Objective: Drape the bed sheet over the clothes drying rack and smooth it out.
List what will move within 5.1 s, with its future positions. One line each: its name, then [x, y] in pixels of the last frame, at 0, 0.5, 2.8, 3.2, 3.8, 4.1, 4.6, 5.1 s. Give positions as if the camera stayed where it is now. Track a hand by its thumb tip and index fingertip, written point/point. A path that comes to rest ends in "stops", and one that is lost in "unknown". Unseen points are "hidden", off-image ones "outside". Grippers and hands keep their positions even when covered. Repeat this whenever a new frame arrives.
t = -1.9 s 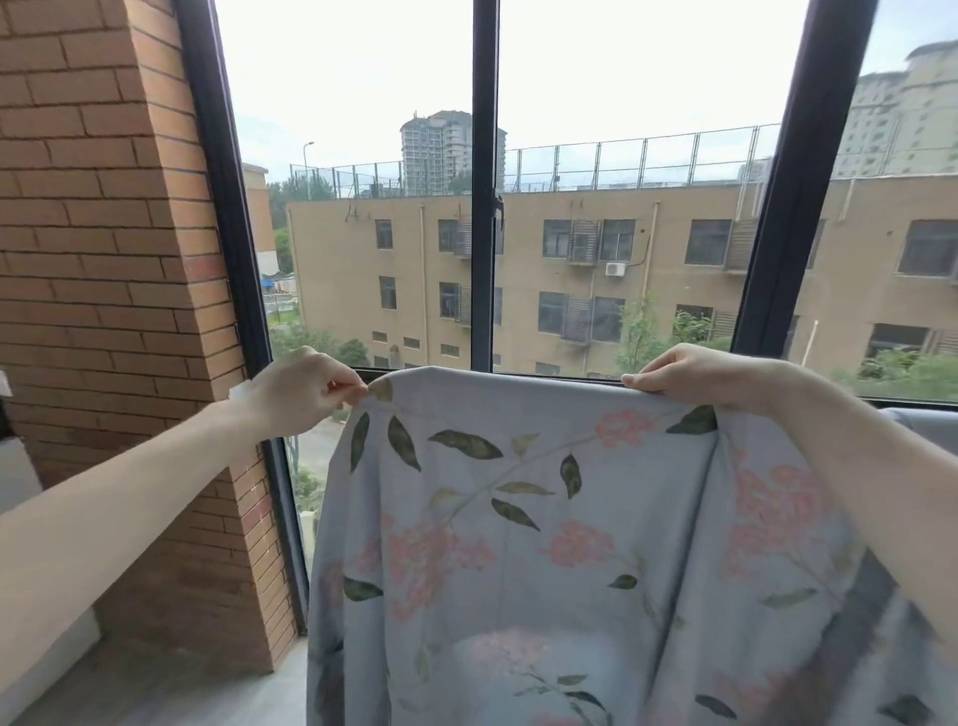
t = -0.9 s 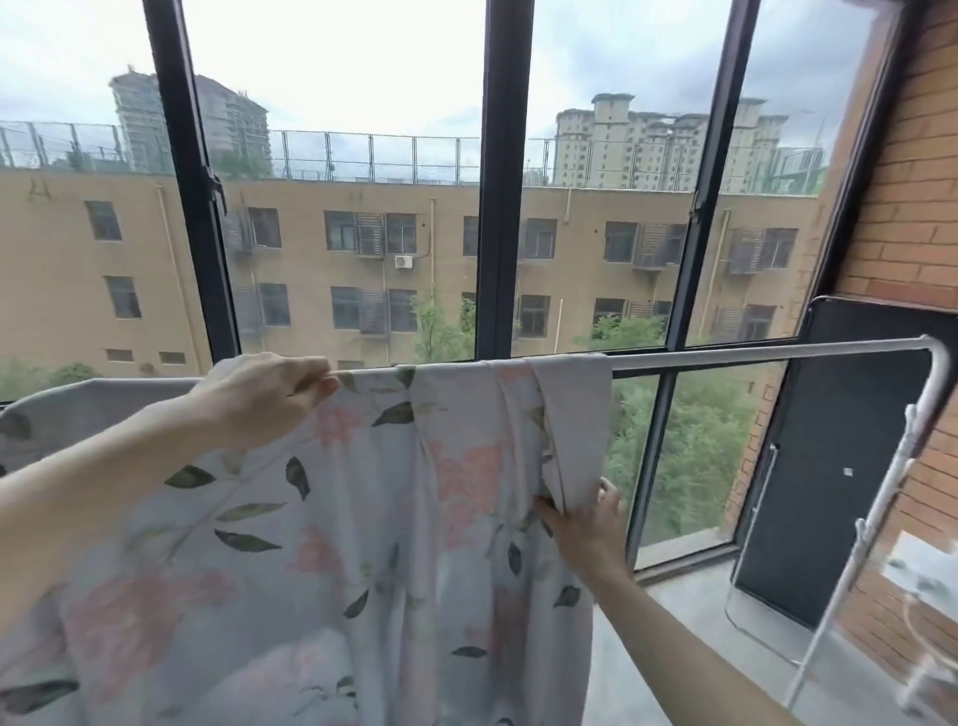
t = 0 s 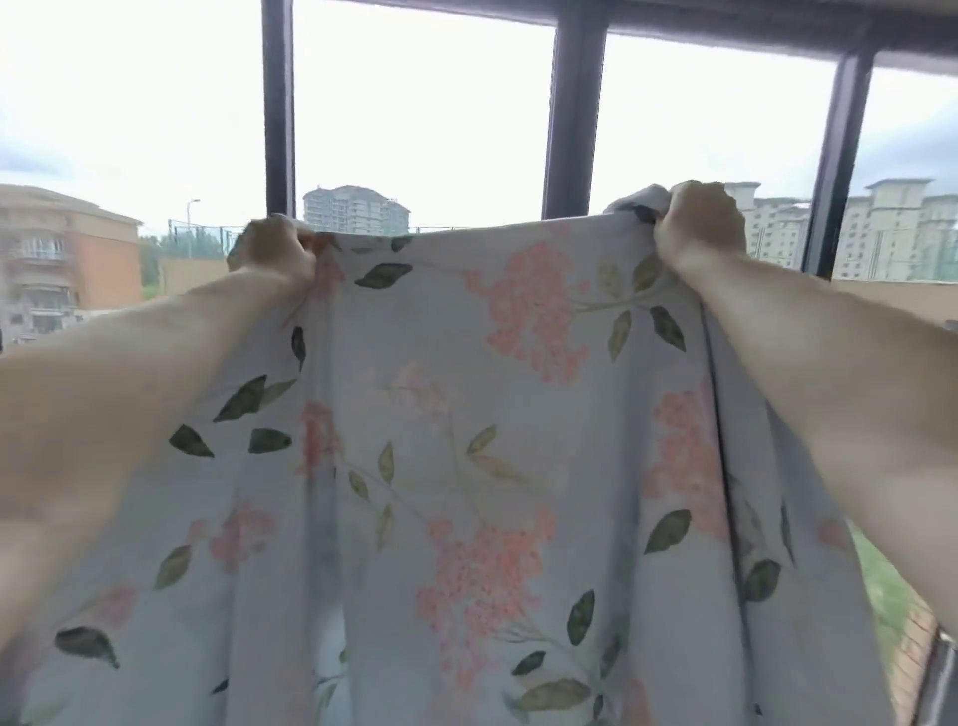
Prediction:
light blue floral bed sheet: [449, 494] [456, 577] [857, 571] [901, 497] [889, 519] [863, 586] outside outside
left hand: [304, 247]/[314, 244] [395, 437]/[384, 442] unknown
right hand: [680, 217]/[674, 218] [657, 452]/[664, 450] outside outside outside [954, 497]/[955, 498] outside outside

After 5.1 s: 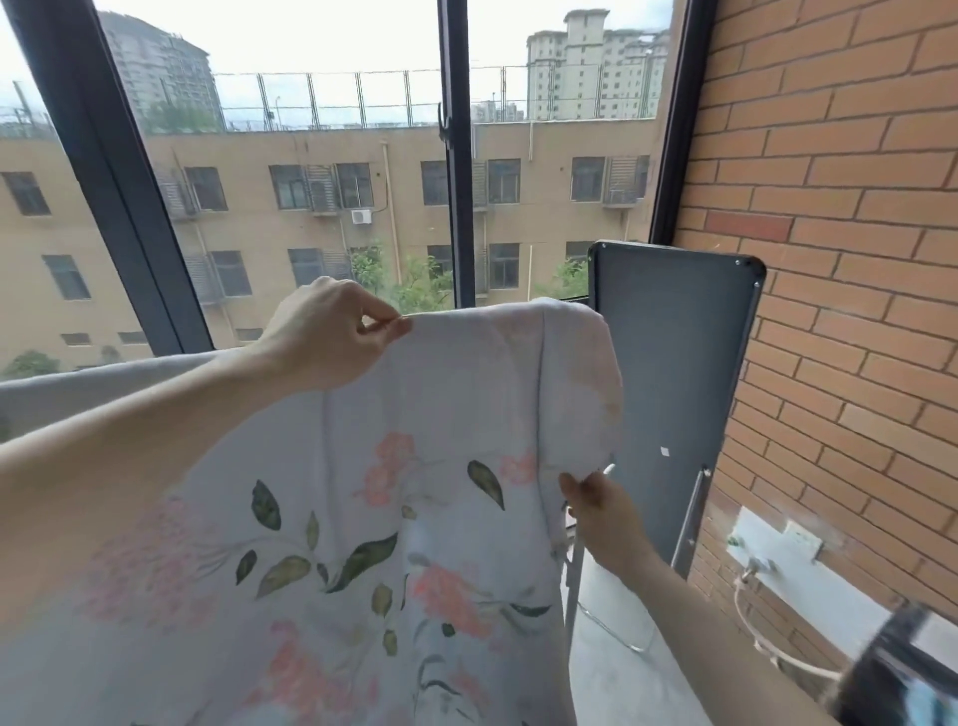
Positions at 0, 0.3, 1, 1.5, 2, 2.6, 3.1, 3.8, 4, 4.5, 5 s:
light blue floral bed sheet: [329, 539] [347, 516] [319, 546] [364, 515] [371, 502] [291, 505] [72, 622] outside outside outside outside
left hand: [409, 310]/[412, 323] [400, 254]/[405, 270] [396, 318]/[383, 329] [412, 318]/[402, 342] [409, 327]/[393, 351] [198, 326]/[151, 381] [38, 362]/[14, 422] outside outside outside outside
right hand: [563, 479]/[573, 505] [723, 375]/[710, 409] [574, 315]/[576, 324] [647, 221]/[641, 233] [480, 299]/[488, 317] [496, 313]/[525, 324] [95, 363]/[110, 391] outside/[49, 429] outside outside outside

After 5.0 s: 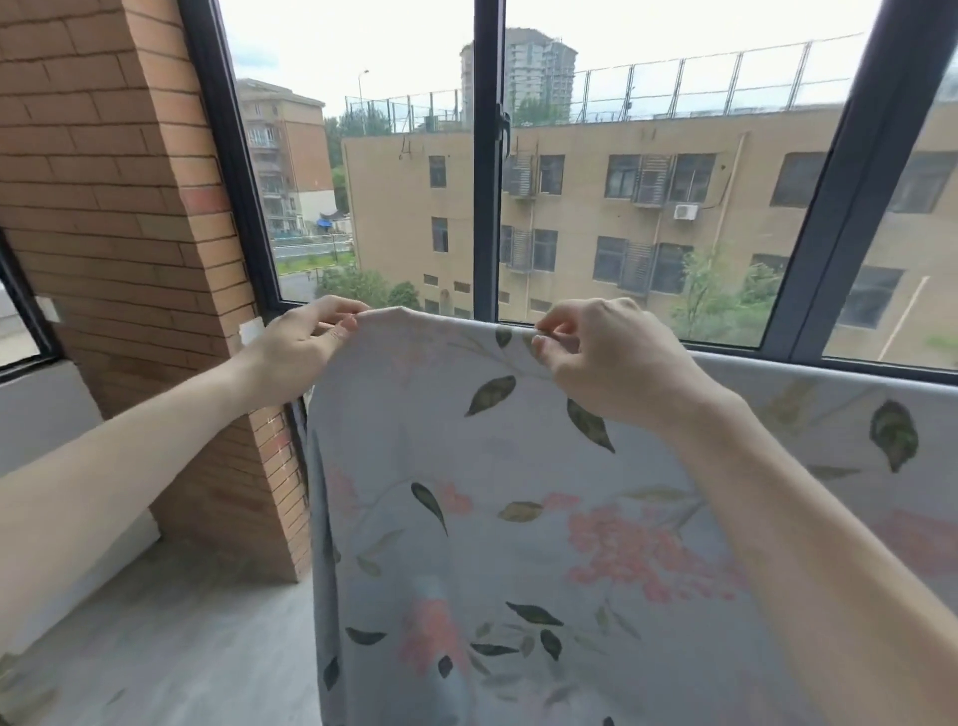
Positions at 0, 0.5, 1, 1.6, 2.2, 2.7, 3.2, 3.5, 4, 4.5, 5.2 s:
light blue floral bed sheet: [614, 546] [450, 575] [439, 631] outside [165, 710] [180, 573] [270, 477] [346, 520] [408, 569] [432, 558] [390, 484]
left hand: [356, 315]/[373, 312] [323, 371]/[323, 382] [317, 395]/[332, 395] [248, 472]/[276, 471] [195, 503]/[206, 495] [248, 428]/[253, 457] [349, 528]/[378, 542] [375, 579]/[402, 592] [394, 518]/[428, 575] [394, 538]/[411, 599] [378, 461]/[387, 474]
right hand: [540, 333]/[536, 332] [446, 306]/[480, 362] [456, 317]/[497, 378] [454, 362]/[498, 434] [353, 402]/[402, 423] [265, 365]/[278, 418] [298, 402]/[323, 390] [260, 427]/[298, 396] [229, 464]/[239, 426] [315, 496]/[312, 499] [318, 569]/[296, 547]

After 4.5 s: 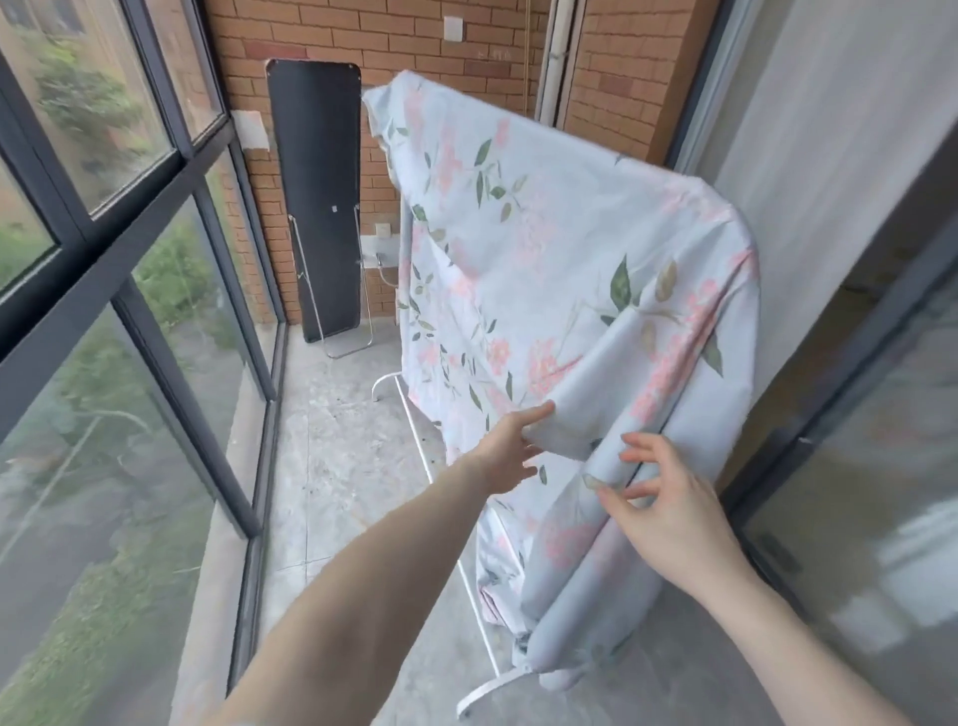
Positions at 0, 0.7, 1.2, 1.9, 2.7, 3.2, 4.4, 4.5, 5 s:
light blue floral bed sheet: [569, 344] [565, 363] [546, 370] [549, 374] [554, 389] [584, 360] [474, 247] [477, 232] [443, 194]
left hand: [559, 404]/[559, 415] [506, 467]/[485, 494] [500, 498]/[474, 535] [454, 550]/[434, 583] [553, 316]/[542, 297] [531, 278]/[514, 265] [401, 190]/[395, 188] [393, 177]/[388, 178] [369, 144]/[366, 147]
right hand: [596, 488]/[617, 442] [598, 512]/[614, 533] [562, 592]/[569, 618] [553, 635]/[555, 629] [745, 243]/[742, 256] [651, 201]/[656, 188] [463, 136]/[462, 107] [450, 128]/[449, 101] [420, 108]/[425, 89]

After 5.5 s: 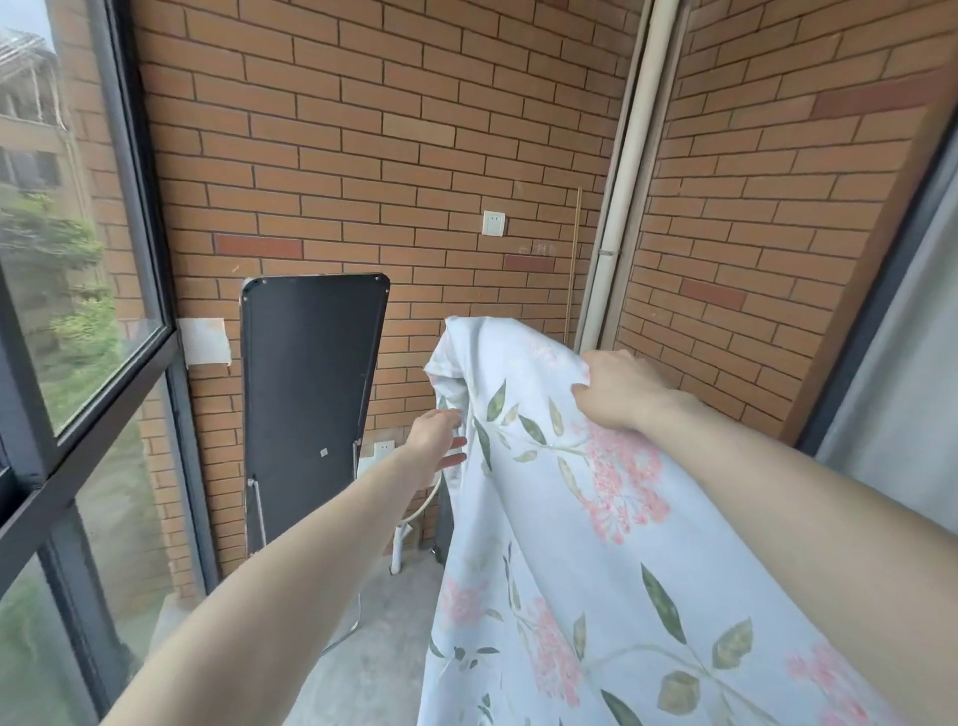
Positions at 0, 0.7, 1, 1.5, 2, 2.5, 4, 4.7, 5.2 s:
light blue floral bed sheet: [599, 546] [573, 466] [564, 464] [564, 469] [557, 460] [550, 483] [541, 492] [547, 489] [543, 472]
left hand: [454, 418]/[460, 415] [444, 332]/[448, 338] [417, 319]/[423, 332] [467, 377]/[472, 366] [424, 294]/[431, 305] [459, 371]/[462, 376] [458, 403]/[479, 411] [436, 410]/[447, 416] [444, 349]/[477, 352]
right hand: [578, 382]/[588, 368] [549, 327]/[552, 338] [550, 315]/[557, 326] [558, 318]/[563, 331] [550, 297]/[556, 308] [537, 328]/[549, 337] [525, 338]/[539, 346] [534, 339]/[545, 346] [537, 339]/[549, 345]

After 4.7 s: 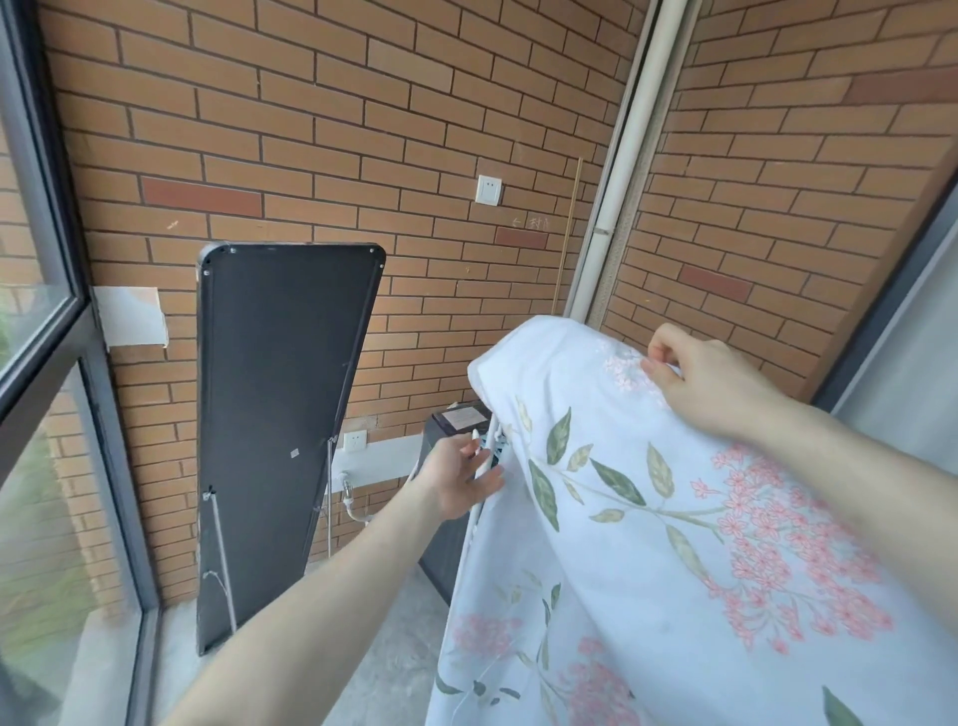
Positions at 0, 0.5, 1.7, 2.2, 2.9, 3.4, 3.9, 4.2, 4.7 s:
light blue floral bed sheet: [659, 554] [664, 537] [750, 441] [681, 546] [677, 600] [701, 565] [716, 589] [653, 603] [692, 606]
left hand: [480, 434]/[492, 441] [501, 361]/[542, 364] [413, 231]/[433, 240] [395, 416]/[409, 436] [520, 498]/[540, 488] [454, 483]/[472, 499] [476, 514]/[469, 512] [452, 478]/[461, 464] [443, 443]/[459, 422]
right hand: [645, 359]/[662, 369] [651, 359]/[669, 368] [727, 140]/[780, 184] [637, 380]/[654, 381] [561, 481]/[584, 439] [623, 520]/[625, 538] [564, 536]/[573, 568] [666, 466]/[652, 493] [707, 415]/[700, 443]

